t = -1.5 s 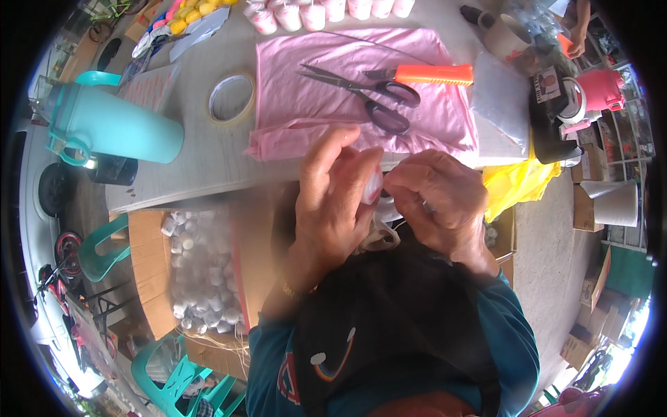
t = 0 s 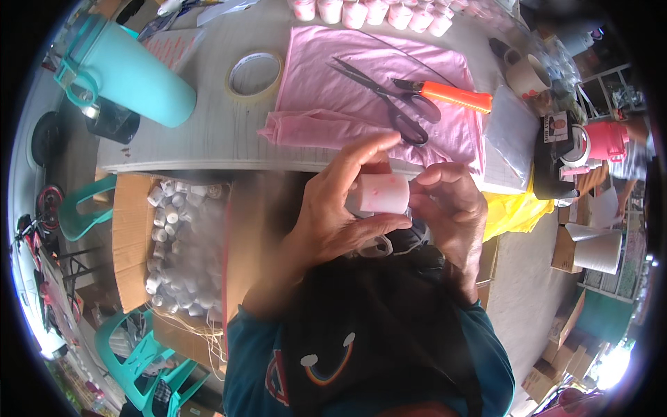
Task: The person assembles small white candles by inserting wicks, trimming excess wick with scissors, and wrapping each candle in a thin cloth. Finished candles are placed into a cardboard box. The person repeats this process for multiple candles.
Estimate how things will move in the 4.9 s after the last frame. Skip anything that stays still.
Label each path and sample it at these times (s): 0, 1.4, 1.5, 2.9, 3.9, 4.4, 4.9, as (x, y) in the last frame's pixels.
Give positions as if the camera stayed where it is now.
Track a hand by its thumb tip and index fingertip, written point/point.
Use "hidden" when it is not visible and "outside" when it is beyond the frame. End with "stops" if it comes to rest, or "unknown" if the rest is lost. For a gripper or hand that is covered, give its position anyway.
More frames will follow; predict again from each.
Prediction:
small pinkish-white candle with wick: (382, 194) (356, 223) (357, 224) hidden (356, 211) hidden hidden
left hand: (405, 226)/(387, 131) (379, 199)/(388, 198) (378, 198)/(389, 196) (378, 191)/(378, 188) (382, 196)/(381, 189) (373, 190)/(372, 182) (368, 184)/(369, 175)
right hand: (407, 200)/(417, 179) (402, 179)/(411, 175) (399, 182)/(407, 177) (389, 190)/(388, 183) (397, 177)/(396, 176) (384, 191)/(387, 179) (382, 181)/(384, 170)

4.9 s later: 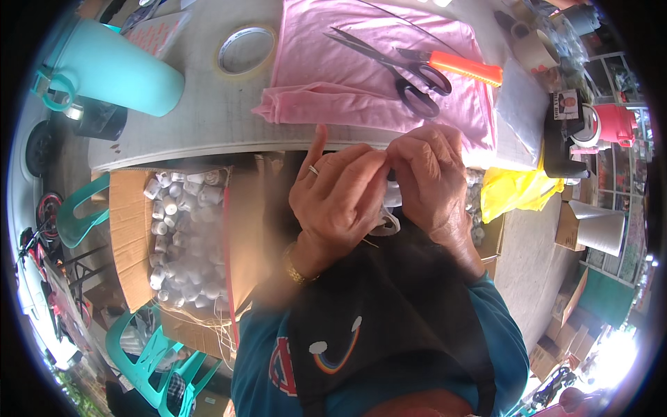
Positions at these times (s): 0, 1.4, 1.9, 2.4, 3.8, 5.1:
small pinkish-white candle with wick: hidden hidden hidden hidden (376, 181) (279, 167)
left hand: (377, 162)/(379, 152) (376, 189)/(409, 162) (369, 171)/(376, 161) (364, 170)/(372, 164) (411, 186)/(393, 178) (295, 167)/(291, 136)
right hand: (392, 158)/(395, 146) (419, 164)/(425, 155) (416, 178)/(424, 149) (412, 168)/(415, 161) (461, 170)/(444, 185) (430, 40)/(429, 42)

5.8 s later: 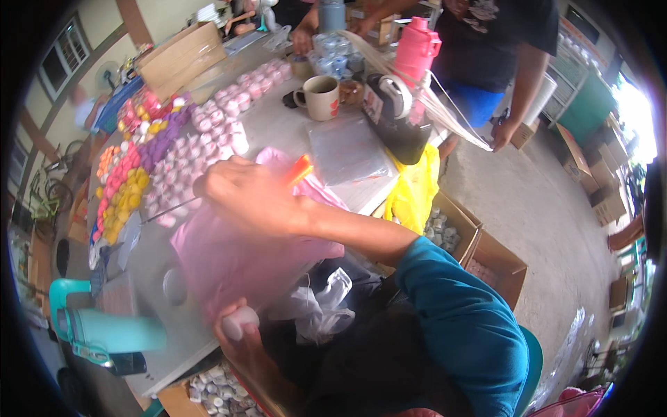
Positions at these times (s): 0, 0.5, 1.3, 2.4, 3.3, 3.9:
small pinkish-white candle with wick: (240, 322) (198, 297) (199, 302) (221, 300) (221, 325) (229, 314)
thin metal rod: (172, 208) (263, 286) (257, 289) hidden hidden hidden
left hand: (244, 323)/(227, 305) (176, 307)/(182, 281) (182, 303)/(184, 278) (224, 293)/(203, 290) (232, 323)/(202, 312) (239, 311)/(206, 300)
right hand: (218, 203)/(210, 193) (304, 285)/(258, 293) (307, 288)/(262, 294) (290, 278)/(277, 268) (277, 318)/(260, 313) (271, 312)/(265, 310)

